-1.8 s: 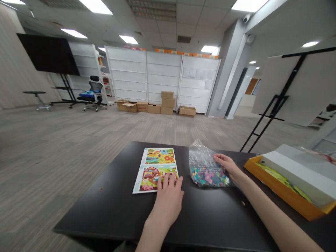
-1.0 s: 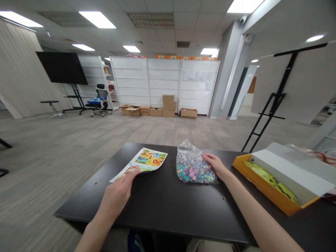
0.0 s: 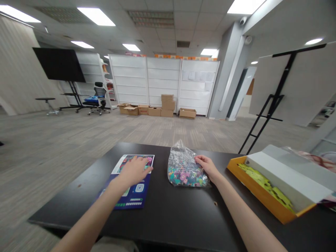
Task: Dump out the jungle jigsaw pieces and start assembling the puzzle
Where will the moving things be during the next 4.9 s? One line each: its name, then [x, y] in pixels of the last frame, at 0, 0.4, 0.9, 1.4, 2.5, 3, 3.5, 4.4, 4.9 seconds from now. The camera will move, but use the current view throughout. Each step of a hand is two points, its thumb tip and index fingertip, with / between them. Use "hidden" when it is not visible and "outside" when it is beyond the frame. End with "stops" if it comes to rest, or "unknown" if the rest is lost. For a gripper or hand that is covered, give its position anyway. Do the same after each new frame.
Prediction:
puzzle picture leaflet: [128, 182] [123, 176] stops
clear plastic bag: [186, 167] [186, 166] [184, 170] [178, 181] [180, 186] [170, 186] [168, 189] [172, 188] [174, 188]
bunch of colorful jigsaw pieces: [187, 177] [186, 177] [183, 182] [175, 194] [176, 197] [159, 189] [162, 191] stops
left hand: [150, 166]/[147, 162] [155, 169]/[150, 166] [175, 171]/[171, 156] [164, 169]/[168, 167] [165, 201]/[171, 173] [153, 174]/[153, 161] [154, 171]/[156, 161] [162, 172]/[163, 159] [162, 173]/[165, 160]
right hand: [194, 158]/[195, 159] [194, 157]/[196, 159] [192, 160]/[196, 155] [194, 160]/[195, 170] [201, 155]/[193, 168] [170, 175]/[167, 171] [162, 179]/[161, 172] [163, 173]/[165, 170] [163, 171]/[164, 169]

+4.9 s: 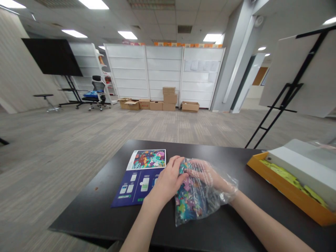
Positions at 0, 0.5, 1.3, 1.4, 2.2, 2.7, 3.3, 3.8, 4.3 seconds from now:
clear plastic bag: [201, 189] [194, 186] [191, 189] stops
bunch of colorful jigsaw pieces: [190, 195] [184, 190] [182, 193] [182, 193] [183, 192] [183, 192] [181, 196] stops
left hand: [184, 173]/[186, 159] [174, 167]/[179, 159] [172, 171]/[175, 162] [172, 171]/[175, 161] [164, 166]/[165, 158] [170, 171]/[169, 164] [170, 172]/[167, 164] [170, 172]/[167, 164] [170, 173]/[165, 166]
right hand: [187, 171]/[185, 169] [194, 169]/[192, 166] [191, 176]/[187, 173] [191, 176]/[188, 174] [196, 171]/[192, 168] [191, 176]/[190, 174] [216, 172]/[214, 170] [218, 172]/[216, 168] [211, 169]/[211, 175]

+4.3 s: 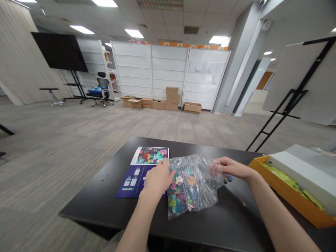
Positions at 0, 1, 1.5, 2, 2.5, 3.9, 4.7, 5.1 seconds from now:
clear plastic bag: [193, 184] [191, 185] [194, 184] [195, 182] [184, 180] [176, 182] [184, 187] [186, 189]
bunch of colorful jigsaw pieces: [183, 192] [183, 193] [183, 191] [184, 187] [174, 191] [165, 192] [172, 192] [176, 194]
left hand: [173, 170]/[168, 163] [174, 170]/[169, 160] [177, 169]/[173, 158] [176, 167]/[173, 157] [163, 165]/[162, 156] [156, 168]/[152, 162] [171, 170]/[165, 157] [177, 179]/[170, 161]
right hand: [213, 168]/[212, 174] [189, 180]/[189, 170] [191, 188]/[188, 170] unknown

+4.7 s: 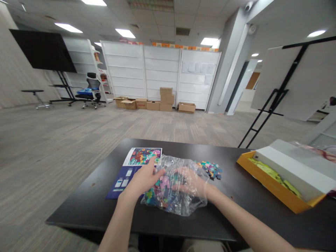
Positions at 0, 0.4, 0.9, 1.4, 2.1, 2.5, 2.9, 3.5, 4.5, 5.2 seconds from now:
clear plastic bag: [177, 185] [178, 187] [179, 187] [159, 175] [159, 176] [161, 177] [172, 173] [181, 172] [183, 175] [149, 152]
bunch of colorful jigsaw pieces: [163, 190] [165, 191] [168, 189] [197, 167] [201, 172] [205, 173] [217, 174] [217, 174] [217, 174] [190, 169]
left hand: [163, 169]/[158, 157] [169, 178]/[163, 161] [171, 177]/[167, 157] [153, 168]/[148, 154] [151, 168]/[144, 155] [153, 168]/[146, 155] [158, 166]/[152, 151] [171, 165]/[165, 151] [171, 183]/[169, 166] [144, 162]/[141, 154]
right hand: [174, 188]/[170, 173] [173, 189]/[172, 176] [178, 178]/[177, 170] [192, 166]/[191, 162] [187, 172]/[184, 166] [198, 170]/[196, 168] [200, 166]/[201, 168] [175, 182]/[171, 176] [178, 171]/[177, 167] [189, 168]/[187, 162]

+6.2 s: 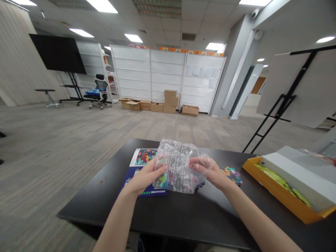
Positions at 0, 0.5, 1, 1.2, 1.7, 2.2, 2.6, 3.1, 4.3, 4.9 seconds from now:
clear plastic bag: [179, 166] [197, 177] [184, 161] [164, 144] [165, 144] [195, 142] [266, 145] [307, 173] [304, 175] [304, 175]
bunch of colorful jigsaw pieces: [228, 176] [228, 176] [228, 176] [228, 176] [228, 176] [228, 176] [228, 176] [228, 176] [212, 178] [203, 177]
left hand: [169, 166]/[169, 157] [182, 166]/[183, 160] [166, 156]/[167, 151] [147, 148]/[145, 143] [150, 151]/[150, 145] [184, 153]/[178, 147] [211, 163]/[202, 154] [204, 159]/[198, 154] [198, 188]/[200, 174] [201, 194]/[198, 169]
right hand: [194, 166]/[189, 164] [183, 187]/[177, 175] [195, 164]/[194, 163] [204, 152]/[205, 148] [199, 163]/[196, 161] [202, 159]/[200, 150] [277, 154]/[272, 153] [317, 188]/[332, 202] [235, 172]/[236, 166] [207, 171]/[209, 164]

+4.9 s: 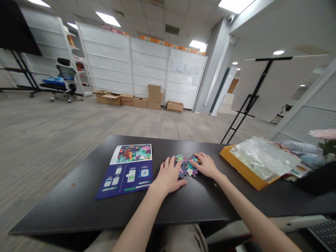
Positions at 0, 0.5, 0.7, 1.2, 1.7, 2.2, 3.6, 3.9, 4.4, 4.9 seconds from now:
bunch of colorful jigsaw pieces: [186, 167] [179, 166] [180, 166] [182, 168] [182, 170] [183, 170] [181, 170] [182, 170] stops
dark blue jigsaw piece: hidden hidden hidden hidden hidden hidden [207, 163] [211, 160] [201, 159] [200, 154]
left hand: [185, 183]/[182, 160] [184, 183]/[177, 161] [184, 183]/[178, 163] [183, 188]/[179, 171] [180, 179]/[178, 168] [178, 176]/[175, 163] [196, 183]/[190, 171] [195, 179]/[191, 169] [195, 182]/[196, 175] [201, 194]/[203, 182]
right hand: [190, 161]/[192, 155] [178, 164]/[177, 156] [179, 166]/[177, 157] [180, 170]/[181, 163] [183, 171]/[185, 165] [186, 168]/[191, 166] [208, 169]/[208, 162] [210, 162]/[209, 158] [202, 160]/[197, 159] [201, 155]/[200, 152]

